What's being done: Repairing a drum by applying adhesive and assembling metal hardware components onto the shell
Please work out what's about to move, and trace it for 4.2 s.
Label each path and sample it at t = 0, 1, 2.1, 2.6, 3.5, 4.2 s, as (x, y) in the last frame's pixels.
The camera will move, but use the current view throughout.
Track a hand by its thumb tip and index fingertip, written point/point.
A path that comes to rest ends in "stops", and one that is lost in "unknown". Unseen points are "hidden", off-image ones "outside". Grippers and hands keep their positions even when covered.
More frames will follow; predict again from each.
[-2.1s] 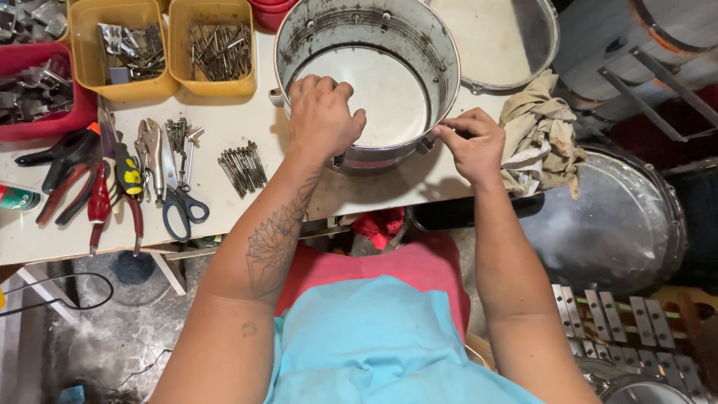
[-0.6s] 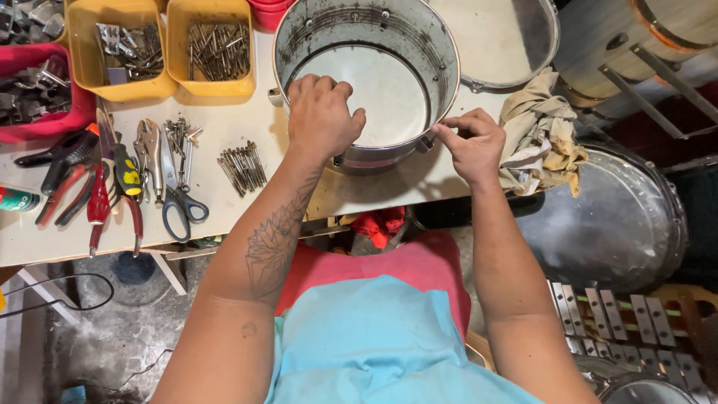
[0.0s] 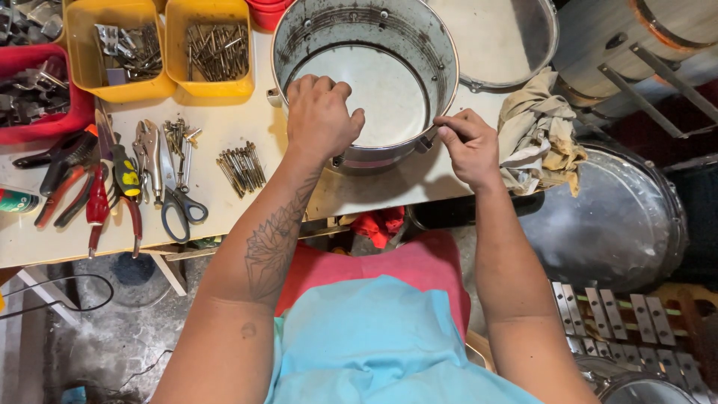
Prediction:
left hand: (362, 110)/(345, 96) (362, 110)/(345, 97) (363, 110)/(348, 94) (363, 110)/(347, 95) (366, 109)/(349, 91) (191, 154)/(200, 150)
right hand: (439, 127)/(436, 118) (433, 126)/(442, 118) (430, 125)/(443, 123) (428, 142)/(448, 127) (434, 127)/(444, 121) (456, 123)/(450, 114)

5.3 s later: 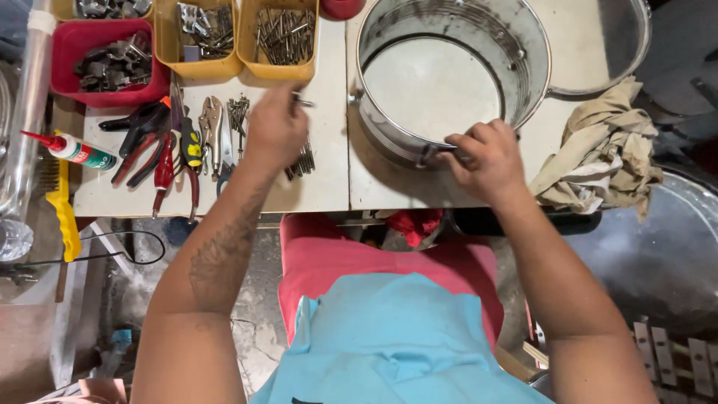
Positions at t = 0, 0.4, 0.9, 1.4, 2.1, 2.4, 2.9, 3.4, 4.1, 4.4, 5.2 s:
small metal drum key: (301, 102) (390, 115) (394, 106) hidden hidden hidden hidden hidden hidden hidden hidden
left hand: (299, 111)/(303, 88) (385, 125)/(389, 112) (379, 111)/(372, 115) (375, 114)/(375, 106) (382, 124)/(392, 139) (393, 123)/(367, 116) (387, 123)/(371, 114) (386, 122)/(370, 113) (381, 126)/(394, 136) (385, 120)/(369, 114) (394, 106)/(386, 93)
right hand: (446, 153)/(448, 141) (430, 133)/(430, 119) (443, 94)/(453, 83) stops

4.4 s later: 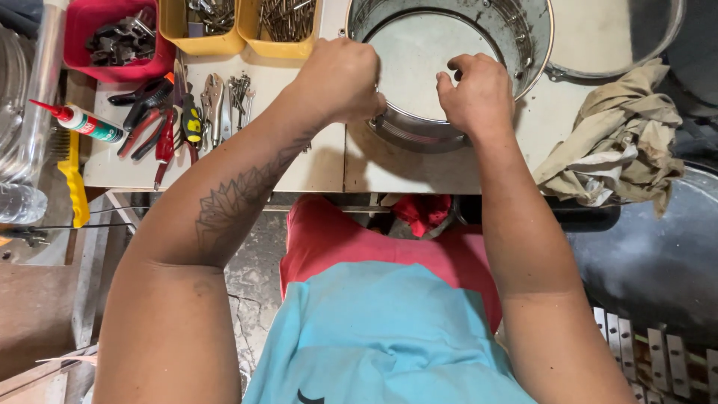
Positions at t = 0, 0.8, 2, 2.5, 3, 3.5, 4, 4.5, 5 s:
small metal drum key: hidden hidden hidden hidden (379, 98) (379, 92) (380, 86) (311, 105) (248, 122)
left hand: (376, 98)/(361, 92) (385, 83)/(378, 70) (376, 103)/(374, 92) (377, 107)/(391, 93) (387, 118)/(379, 90) (376, 67)/(378, 72) (396, 107)/(376, 79) (389, 72)/(385, 53) (236, 121)/(243, 107)

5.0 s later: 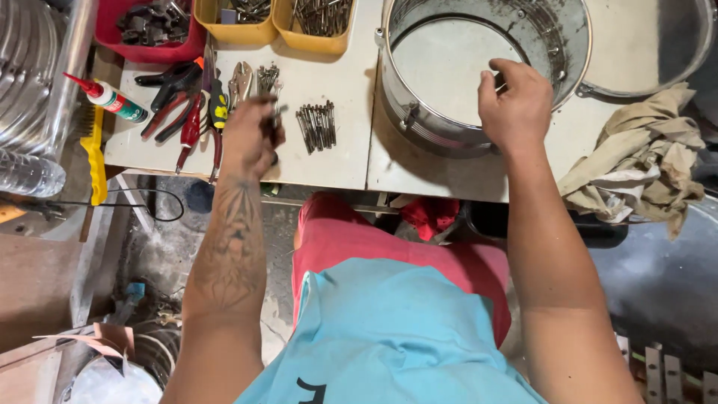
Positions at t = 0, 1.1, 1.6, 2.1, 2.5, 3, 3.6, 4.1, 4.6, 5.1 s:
steel tension rod: (413, 109) (506, 148) (507, 146) (507, 144) (508, 142) (502, 142) hidden hidden hidden hidden
small metal drum key: (277, 112) (279, 84) stops
steel tension rod: hidden hidden hidden hidden hidden hidden hidden (356, 81) (393, 89) (393, 90)
left hand: (269, 110)/(276, 96) (421, 126)/(419, 100) (428, 120)/(419, 106) (430, 123)/(420, 109) (429, 124)/(421, 108) (342, 106)/(339, 97) (336, 107)/(331, 104) (371, 79)/(369, 75) (405, 88)/(405, 85) (405, 90)/(404, 86)
right hand: (487, 72)/(492, 63) (515, 147)/(533, 143) (499, 139)/(518, 141) (511, 140)/(508, 137) (509, 141)/(512, 127) (499, 142)/(509, 132) (454, 86)/(445, 75) stops

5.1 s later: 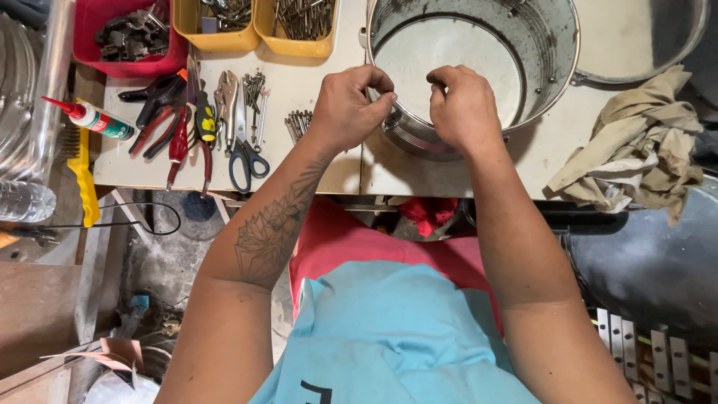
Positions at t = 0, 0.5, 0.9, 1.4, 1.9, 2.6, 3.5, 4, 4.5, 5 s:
steel tension rod: (379, 97) (380, 97) (389, 104) (389, 104) hidden hidden hidden (386, 110) stops
bunch of steel tension rods: (298, 125) (298, 125) (298, 125) (298, 125) (298, 125) (298, 125) (291, 133) (288, 136) (300, 131) (273, 113)
left hand: (391, 96)/(390, 92) (391, 98)/(393, 92) (397, 100)/(395, 96) (390, 108)/(407, 93) (402, 99)/(380, 97) (398, 93)/(378, 99) (387, 105)/(394, 99) (351, 129)/(355, 136) (316, 140)/(320, 143) (287, 131)/(283, 134)
right hand: (438, 85)/(430, 77) (437, 86)/(429, 78) (437, 86)/(430, 77) (402, 124)/(410, 56) (387, 118)/(393, 69) (397, 114)/(397, 54) (394, 116)/(393, 51) (389, 114)/(379, 69) (389, 118)/(379, 72) (389, 118)/(375, 77)

